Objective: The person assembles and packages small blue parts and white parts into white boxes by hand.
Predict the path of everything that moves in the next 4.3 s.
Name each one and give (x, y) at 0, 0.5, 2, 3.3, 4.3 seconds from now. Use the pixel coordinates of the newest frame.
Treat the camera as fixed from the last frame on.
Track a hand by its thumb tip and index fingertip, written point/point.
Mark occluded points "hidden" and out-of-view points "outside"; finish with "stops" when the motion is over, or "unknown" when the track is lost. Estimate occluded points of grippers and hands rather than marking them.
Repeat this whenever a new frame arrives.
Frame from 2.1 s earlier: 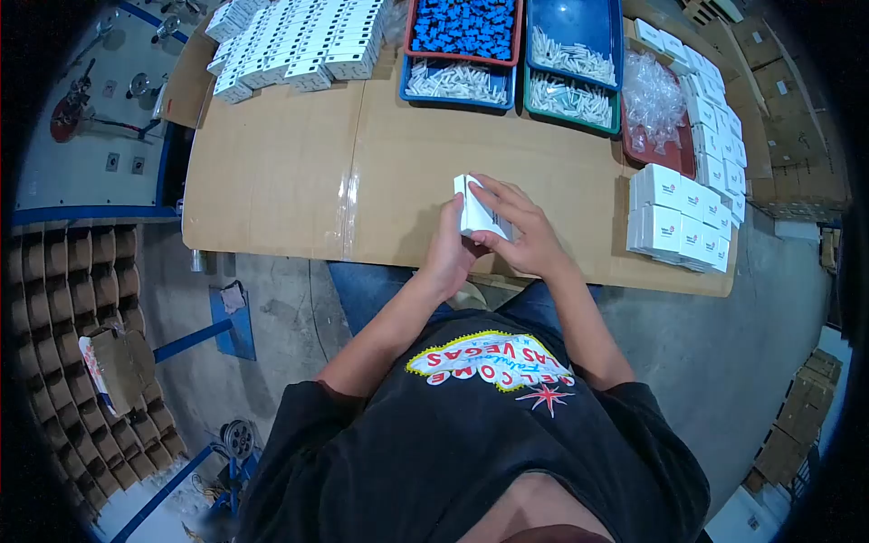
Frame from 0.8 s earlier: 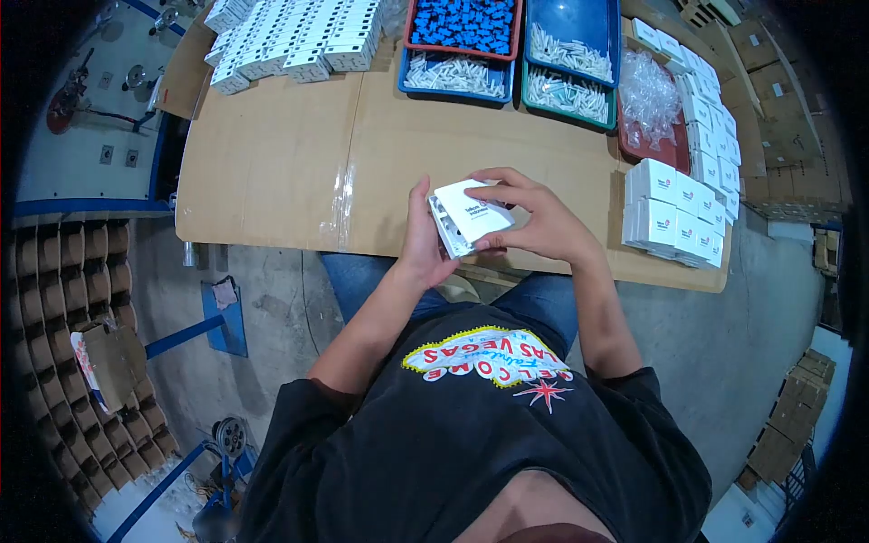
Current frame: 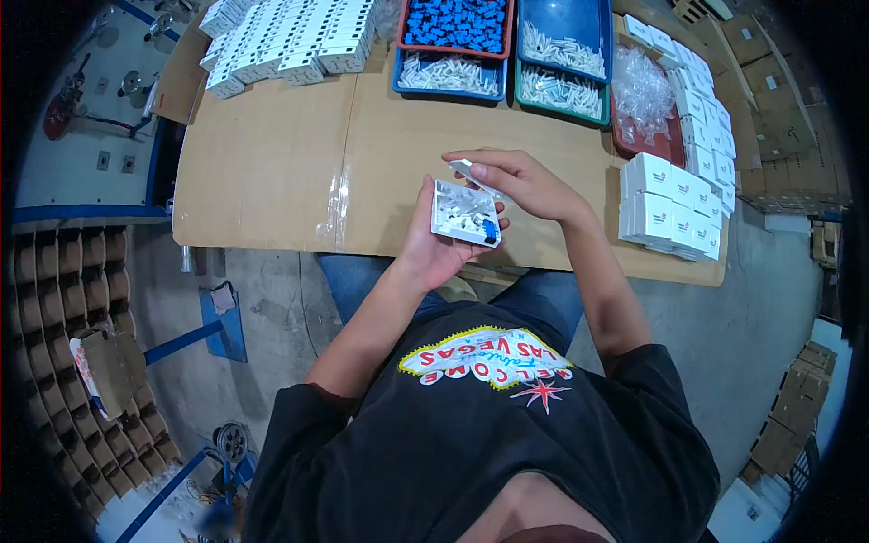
left hand: (425, 177)/(486, 186) (427, 178)/(485, 186) (437, 182)/(482, 187) (425, 176)/(473, 179) (425, 180)/(466, 181)
right hand: (472, 169)/(448, 162) (466, 179)/(448, 172) (464, 193)/(455, 196) (457, 180)/(451, 187) (449, 190)/(445, 194)

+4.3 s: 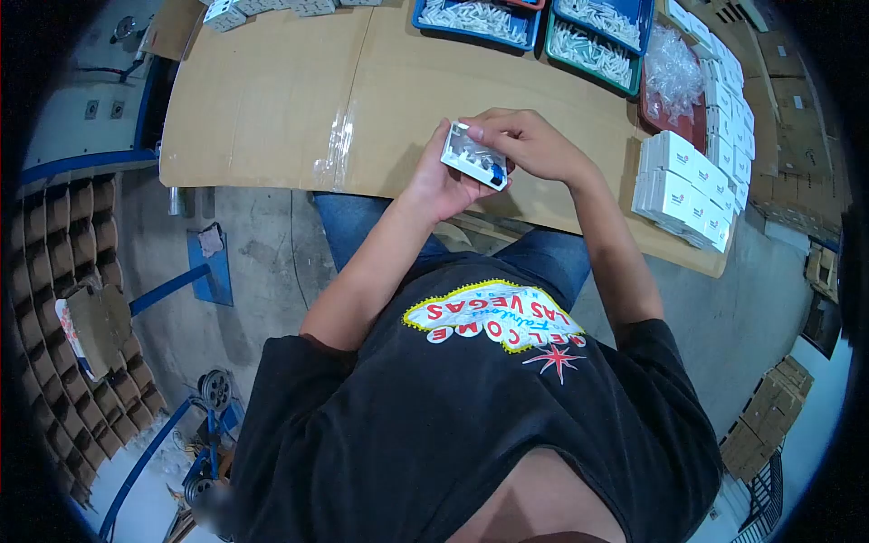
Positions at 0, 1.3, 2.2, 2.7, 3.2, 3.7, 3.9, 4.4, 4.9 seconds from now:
small white box with logo and cutouts: (474, 155) (466, 158) (465, 157) (500, 150) (511, 158) (502, 134) (517, 152) (516, 152) (519, 159)
left hand: (445, 120)/(489, 127) (440, 126)/(475, 130) (431, 120)/(475, 134) (498, 153)/(501, 135) (499, 174)/(502, 143) (489, 150)/(486, 127) (509, 167)/(503, 130) (504, 166)/(502, 130) (498, 173)/(493, 136)
right hand: (474, 133)/(466, 137) (458, 141)/(456, 152) (462, 190)/(452, 137) (492, 184)/(526, 102) (533, 159)/(535, 144) (521, 167)/(525, 144) (535, 162)/(540, 131) (527, 170)/(530, 137) (533, 177)/(535, 148)

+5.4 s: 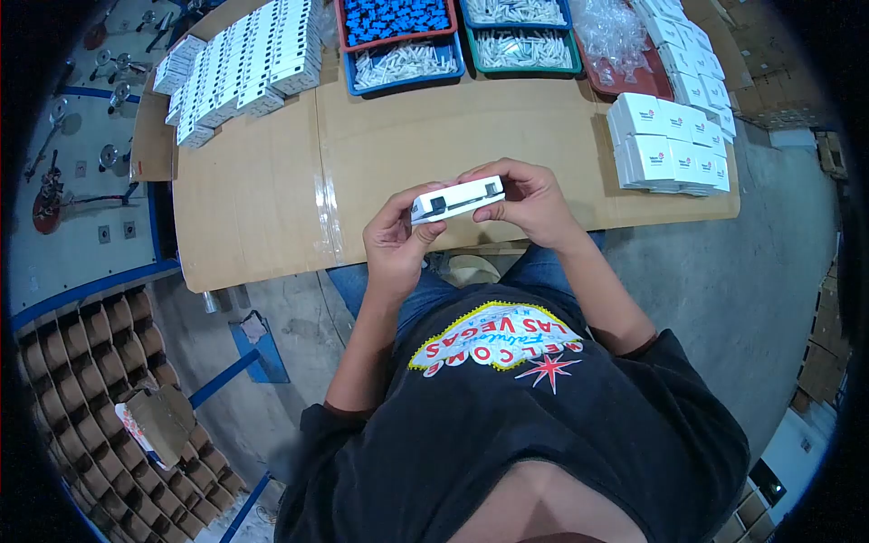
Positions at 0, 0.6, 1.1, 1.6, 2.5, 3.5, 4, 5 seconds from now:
left hand: (445, 224)/(434, 188) (444, 223)/(434, 191) (441, 218)/(429, 181) (444, 213)/(435, 181) (433, 217)/(426, 180) (450, 224)/(450, 191) (459, 236)/(455, 196) (454, 229)/(445, 188)
right hand: (476, 215)/(467, 182) (477, 223)/(468, 185) (475, 221)/(464, 191) (470, 199)/(466, 154) (469, 220)/(460, 178) (463, 229)/(468, 189) (469, 236)/(464, 199) (480, 227)/(476, 194)

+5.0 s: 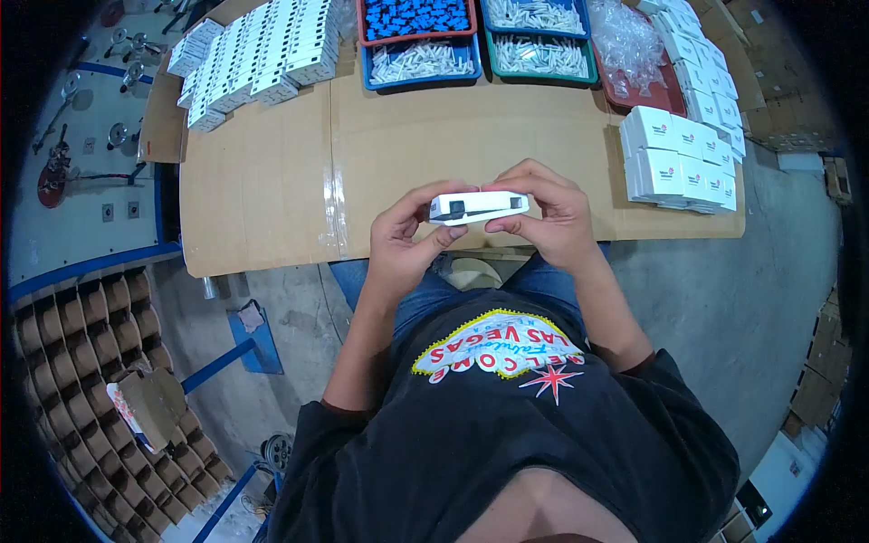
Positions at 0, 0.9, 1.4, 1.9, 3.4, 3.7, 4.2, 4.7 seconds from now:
small white box with logo and cutouts: (478, 206) (479, 200) (474, 197) (460, 194) (475, 198) stops
left hand: (464, 229)/(457, 187) (458, 219)/(454, 186) (461, 221)/(452, 175) (465, 210)/(461, 177) (461, 219)/(453, 182) (460, 220)/(454, 184) (448, 211)/(445, 182) (455, 216)/(447, 176)
right hand: (490, 228)/(489, 195) (489, 226)/(487, 185) (485, 226)/(481, 185) (477, 197)/(474, 154) (489, 216)/(485, 182) (487, 223)/(484, 184) (485, 225)/(477, 185) (486, 218)/(479, 184)

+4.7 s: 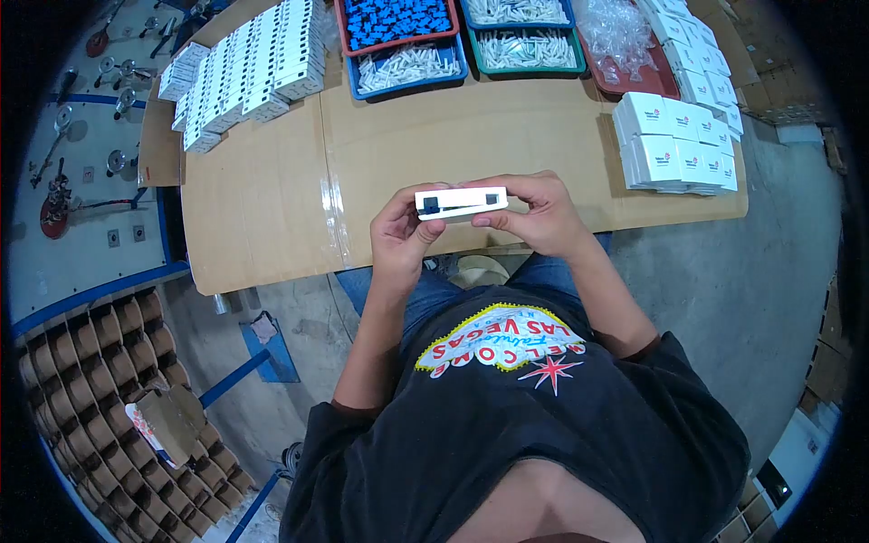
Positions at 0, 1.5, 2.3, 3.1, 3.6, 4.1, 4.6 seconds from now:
small white box with logo and cutouts: (460, 202) (460, 180) (460, 198) (463, 209) (463, 206) (462, 192) (447, 175)
left hand: (445, 224)/(436, 184) (463, 212)/(432, 155) (465, 217)/(454, 187) (454, 220)/(455, 195) (443, 218)/(436, 194) (440, 210)/(430, 185) (442, 209)/(423, 186)
right hand: (476, 223)/(467, 191) (491, 209)/(480, 185) (476, 214)/(471, 178) (483, 217)/(473, 194) (476, 221)/(467, 187) (472, 210)/(471, 145) (467, 202)/(489, 147)

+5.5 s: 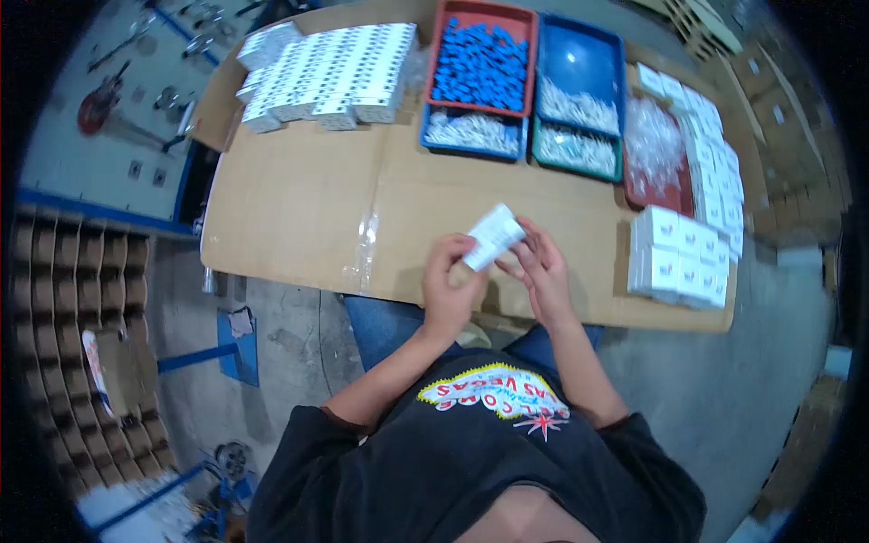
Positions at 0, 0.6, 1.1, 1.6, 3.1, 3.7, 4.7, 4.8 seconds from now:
small white box with logo and cutouts: (492, 236) (464, 181) (334, 42) (285, 34) stops
left hand: (484, 265)/(472, 245) (329, 209)/(325, 200) (316, 208)/(303, 198) (318, 205)/(302, 195) (319, 205)/(304, 193) (319, 209)/(305, 196) (444, 290)/(438, 265) (444, 291)/(441, 268)
right hand: (516, 247)/(521, 219) (469, 186)/(469, 166) (345, 44)/(350, 32) (293, 31)/(295, 22) (290, 33)/(295, 20) (385, 262)/(381, 261) (519, 324)/(517, 315) (521, 320)/(520, 311)

